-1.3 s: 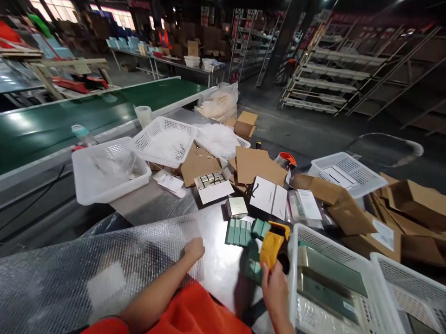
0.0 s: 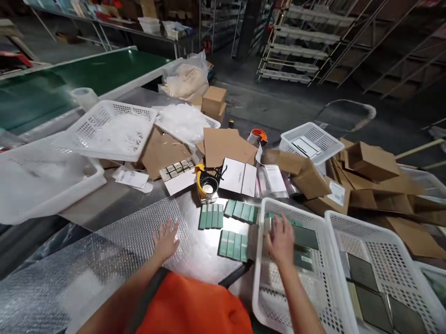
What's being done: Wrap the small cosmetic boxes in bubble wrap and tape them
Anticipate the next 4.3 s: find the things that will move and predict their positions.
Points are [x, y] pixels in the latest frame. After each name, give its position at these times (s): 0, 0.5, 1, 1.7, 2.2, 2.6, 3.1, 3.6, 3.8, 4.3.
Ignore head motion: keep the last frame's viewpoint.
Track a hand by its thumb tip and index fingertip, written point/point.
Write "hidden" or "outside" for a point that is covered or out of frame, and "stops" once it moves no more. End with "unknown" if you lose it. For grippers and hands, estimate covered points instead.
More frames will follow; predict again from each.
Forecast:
bubble wrap strip from a roll: [94, 264] [42, 299] [52, 287] [55, 281] [56, 281] [56, 281] [61, 279] [54, 284] [41, 291] [49, 290]
long gold cosmetic box: [295, 257] hidden hidden [155, 228] [155, 228] [151, 230] [156, 228] [152, 229] [149, 230] [164, 227]
left hand: [174, 240]/[176, 224] [150, 248]/[152, 231] [145, 237]/[152, 224] [136, 241]/[144, 227] [137, 241]/[144, 227] [139, 234]/[141, 224] [149, 230]/[145, 229] [149, 225]/[142, 232] [148, 225]/[141, 234] [159, 223]/[155, 231]

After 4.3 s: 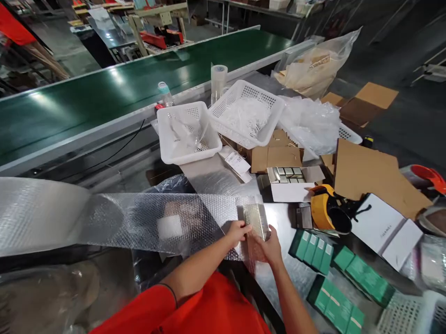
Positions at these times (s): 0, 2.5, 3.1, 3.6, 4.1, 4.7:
bubble wrap strip from a roll: [167, 223] [161, 221] [161, 222] [159, 221] [154, 222] [154, 221]
long gold cosmetic box: [255, 230] [242, 228] [253, 240] [266, 239] stops
black utility knife: outside outside outside outside outside [242, 217]
left hand: [255, 225]/[247, 229] [241, 229]/[236, 236] [263, 216]/[255, 210] [242, 212]/[244, 205] [230, 234]/[239, 209] [225, 231]/[235, 202]
right hand: [251, 231]/[263, 223] [236, 237]/[244, 226] [258, 239]/[274, 228] [300, 278]/[312, 276] outside [241, 228]/[244, 218]

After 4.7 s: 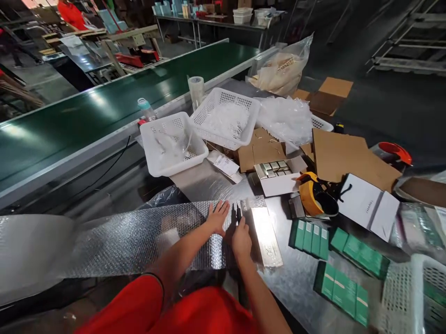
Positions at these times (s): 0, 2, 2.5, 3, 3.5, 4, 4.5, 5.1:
yellow tape dispenser: [317, 196] [317, 196] [316, 195] [289, 253] [264, 255] [268, 291] [258, 242] [261, 243]
bubble wrap strip from a roll: [150, 239] [144, 250] stops
long gold cosmetic box: [264, 236] [259, 232] [255, 233] [252, 237] [262, 236] [260, 234] [255, 214] [248, 213]
black utility knife: [238, 218] [332, 331] stops
right hand: [239, 229]/[241, 218] [264, 260]/[257, 244] [314, 208]/[318, 206] [307, 266]/[295, 264] [271, 265]/[265, 270] [276, 313]/[266, 308] [265, 250]/[257, 255] [269, 252]/[262, 261]

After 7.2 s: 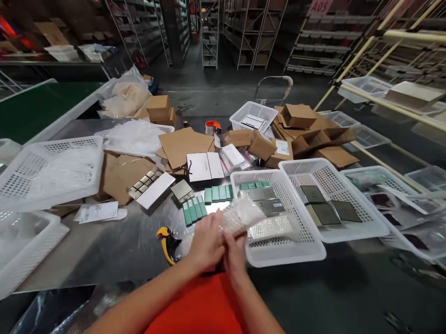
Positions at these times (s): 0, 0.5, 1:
long gold cosmetic box: [230, 223] [284, 239] [273, 251]
left hand: [225, 241]/[222, 209] [221, 245]/[227, 231] [213, 251]/[216, 241]

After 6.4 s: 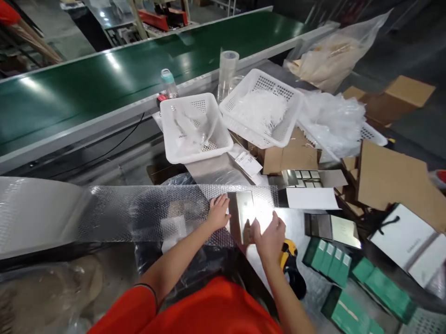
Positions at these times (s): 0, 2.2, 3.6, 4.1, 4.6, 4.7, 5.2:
bubble wrap strip from a roll: [160, 214] [168, 220] [167, 222] [164, 221] [163, 221] [159, 221] [173, 224]
long gold cosmetic box: [243, 219] [253, 222] [254, 225] [247, 227] [261, 230] [263, 230] [265, 232]
left hand: [230, 215]/[232, 200] [259, 216]/[249, 226] [250, 224]/[248, 230] [238, 225]/[240, 222] [254, 231]/[254, 221] [250, 237]/[251, 223] [242, 233]/[246, 220]
right hand: [258, 221]/[272, 215] [257, 224]/[264, 216] [249, 231]/[258, 225] [245, 229]/[255, 220] [260, 231]/[271, 223] [259, 233]/[271, 223] outside

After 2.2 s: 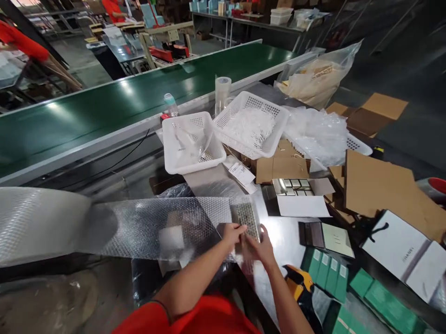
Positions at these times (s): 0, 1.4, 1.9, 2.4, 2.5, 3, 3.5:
long gold cosmetic box: [247, 230] [247, 233] [241, 235] [255, 239] stops
left hand: [251, 223]/[242, 233] [243, 232]/[241, 238] [232, 233]/[234, 231] [247, 239]/[248, 229] [243, 245]/[245, 231] [236, 241]/[240, 228] [230, 239]/[233, 208]
right hand: [249, 231]/[257, 223] [242, 238]/[251, 233] [237, 236]/[248, 227] [253, 238]/[263, 230] [251, 240]/[263, 230] outside [296, 330]/[292, 315]

